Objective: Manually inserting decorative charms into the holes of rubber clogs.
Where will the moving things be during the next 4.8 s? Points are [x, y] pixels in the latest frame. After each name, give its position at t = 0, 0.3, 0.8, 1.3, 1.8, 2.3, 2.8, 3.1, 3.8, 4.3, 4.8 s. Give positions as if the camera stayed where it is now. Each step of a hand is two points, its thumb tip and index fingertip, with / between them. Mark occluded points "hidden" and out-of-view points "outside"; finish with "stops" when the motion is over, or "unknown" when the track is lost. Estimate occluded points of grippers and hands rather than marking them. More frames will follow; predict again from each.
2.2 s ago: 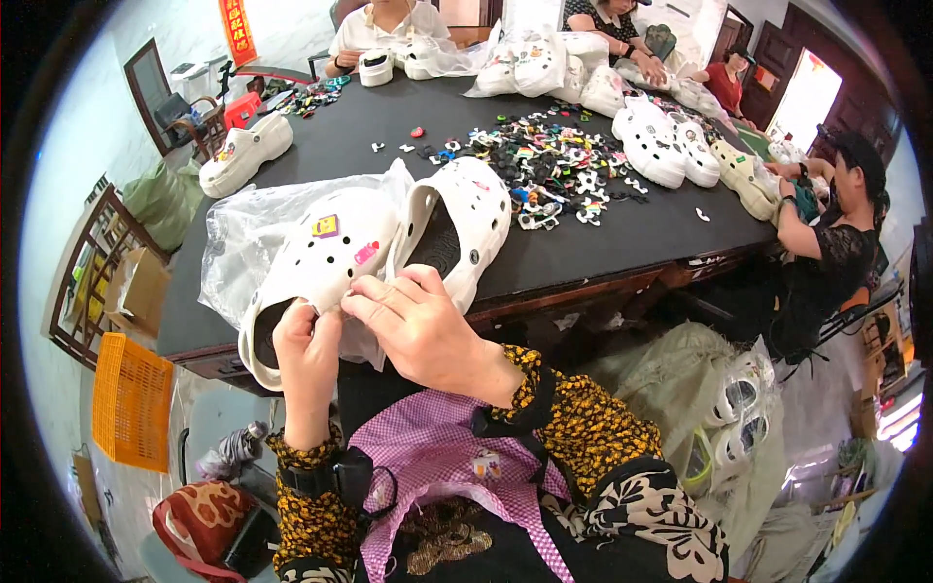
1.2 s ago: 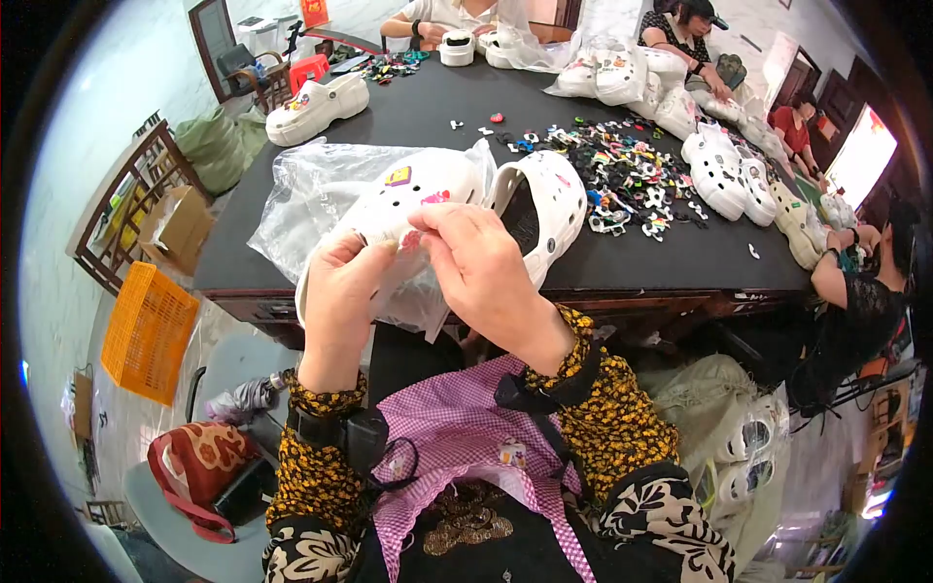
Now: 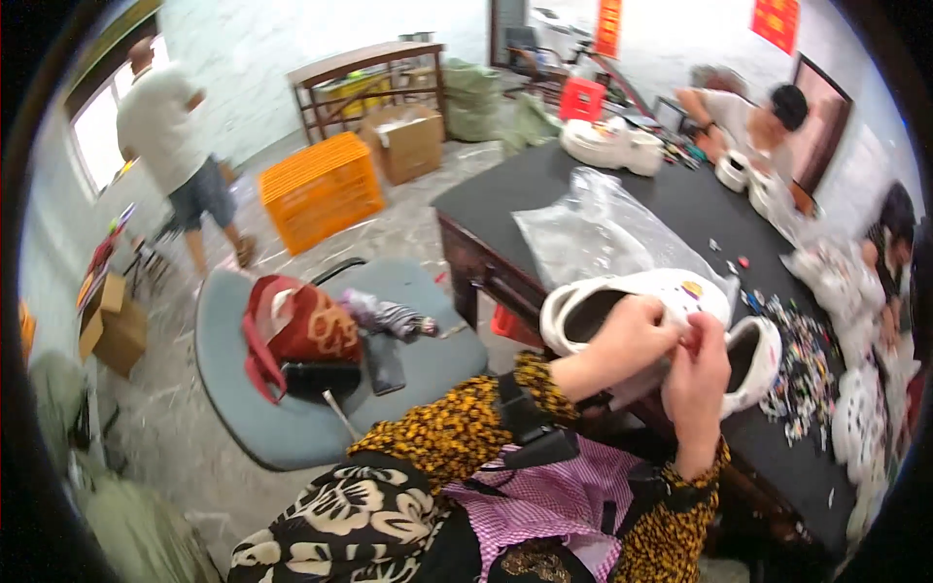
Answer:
white clog with yellow and pink charms: [641, 303] [645, 296] [652, 294] [646, 303] [647, 303] [646, 302] [652, 301] [662, 301] [643, 302] stops
small pale pink charm: [681, 338] [674, 328] [685, 334] [711, 320] hidden hidden hidden hidden [670, 310] [668, 310] hidden
left hand: [681, 325]/[664, 340] [669, 316]/[672, 324] [682, 309]/[659, 323] [661, 322]/[664, 306] [621, 279]/[639, 292] [612, 282]/[634, 295] [630, 268]/[645, 278] [639, 290]/[643, 289] [636, 303]/[643, 293] [643, 308]/[650, 303] [645, 316]/[652, 310]
right hand: [688, 344]/[695, 319] [677, 342]/[685, 315] [691, 344]/[695, 330] [724, 320]/[721, 309] [694, 307]/[689, 297] [694, 310]/[691, 296] [690, 315]/[689, 311] [686, 330]/[685, 322] [678, 308]/[676, 301] [678, 310]/[678, 304] [674, 332]/[673, 323]

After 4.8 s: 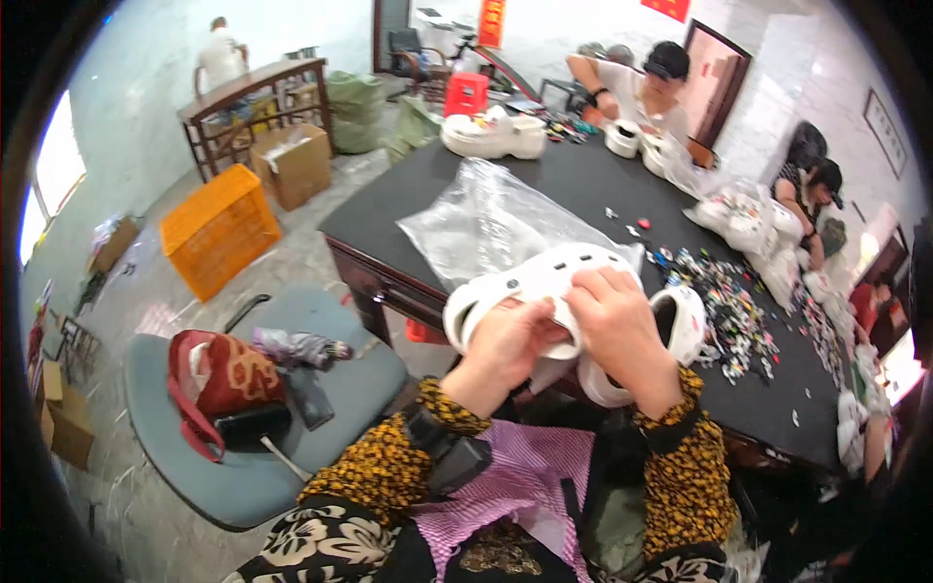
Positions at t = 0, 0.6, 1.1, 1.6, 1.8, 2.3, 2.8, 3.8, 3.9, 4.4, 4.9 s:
white clog with yellow and pink charms: [536, 286] [532, 284] [537, 286] [541, 285] [537, 284] [533, 288] [535, 286] [543, 287] [546, 287] [540, 276] [541, 265]
left hand: [545, 302]/[552, 294] [543, 299]/[553, 288] [541, 300]/[552, 289] [545, 301]/[557, 288] [547, 301]/[557, 288] [548, 301]/[557, 291] [549, 299]/[562, 291] [545, 289]/[553, 290] [539, 284]/[550, 282] [523, 241]/[533, 248] [534, 237]/[530, 250]
right hand: [578, 312]/[575, 303] [575, 319]/[570, 309] [586, 328]/[573, 308] [557, 338]/[555, 323] [557, 331]/[558, 318] [581, 297]/[576, 281] [562, 325]/[564, 315] [609, 319]/[603, 309] [662, 309]/[655, 302] [694, 352]/[692, 344] [691, 359]/[691, 352]

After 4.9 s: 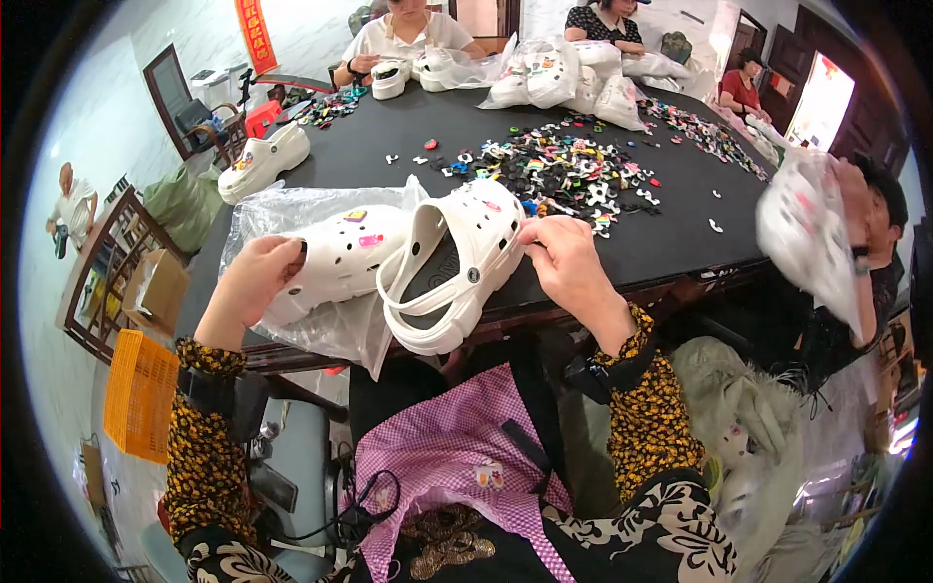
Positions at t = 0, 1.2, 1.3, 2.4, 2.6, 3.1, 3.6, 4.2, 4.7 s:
white clog with lettering and pink charms: [455, 262] [467, 260] [469, 260] [414, 289] [411, 294] [406, 298] [393, 310] [395, 308] [388, 314]
rainbow charm: hidden hidden hidden hidden hidden [522, 215] [424, 281] [438, 262] [400, 279]
left hand: [294, 243]/[305, 254] [443, 215]/[456, 230] [448, 211]/[462, 225] [396, 291]/[405, 272] [406, 305]/[411, 281] [407, 311]/[411, 286] [413, 316]/[416, 295] [418, 321]/[419, 299] [417, 323]/[418, 300]
right hand: [533, 245]/[524, 239] [512, 283]/[508, 253] [510, 284]/[506, 253] [533, 234]/[528, 223] [540, 229]/[532, 222] [535, 209]/[522, 202] [448, 281]/[423, 259] [456, 257]/[443, 247] [424, 274]/[416, 266]

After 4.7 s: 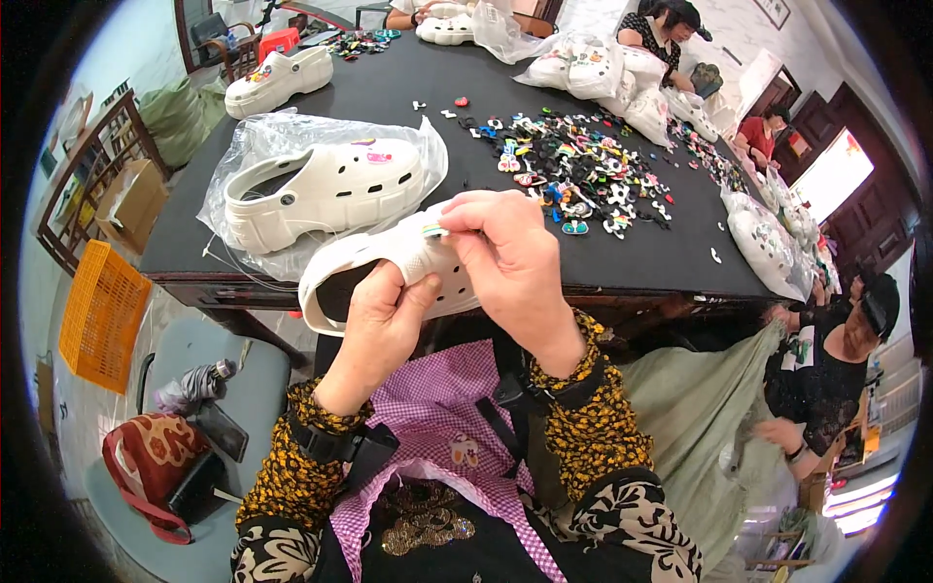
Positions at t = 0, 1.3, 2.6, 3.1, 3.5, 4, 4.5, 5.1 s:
white clog with lettering and pink charms: [408, 267] [406, 280] [399, 283] [404, 276] [404, 275] [404, 269] [407, 282] [428, 273]
rainbow charm: [434, 232] [425, 247] [415, 253] [414, 251] [414, 247] [414, 240] [423, 230] [508, 186]
left hand: [432, 282]/[436, 258] [407, 264]/[414, 303] [410, 269]/[415, 299] [407, 269]/[414, 298] [406, 269]/[413, 287] [411, 265]/[419, 280] [410, 261]/[425, 259] [405, 262]/[421, 263]
right hand: [461, 233]/[457, 222] [460, 245]/[448, 239] [452, 280]/[433, 253] [429, 298]/[430, 284] [423, 296]/[430, 289] [424, 287]/[428, 277] [454, 245]/[452, 226] [526, 189]/[536, 174]

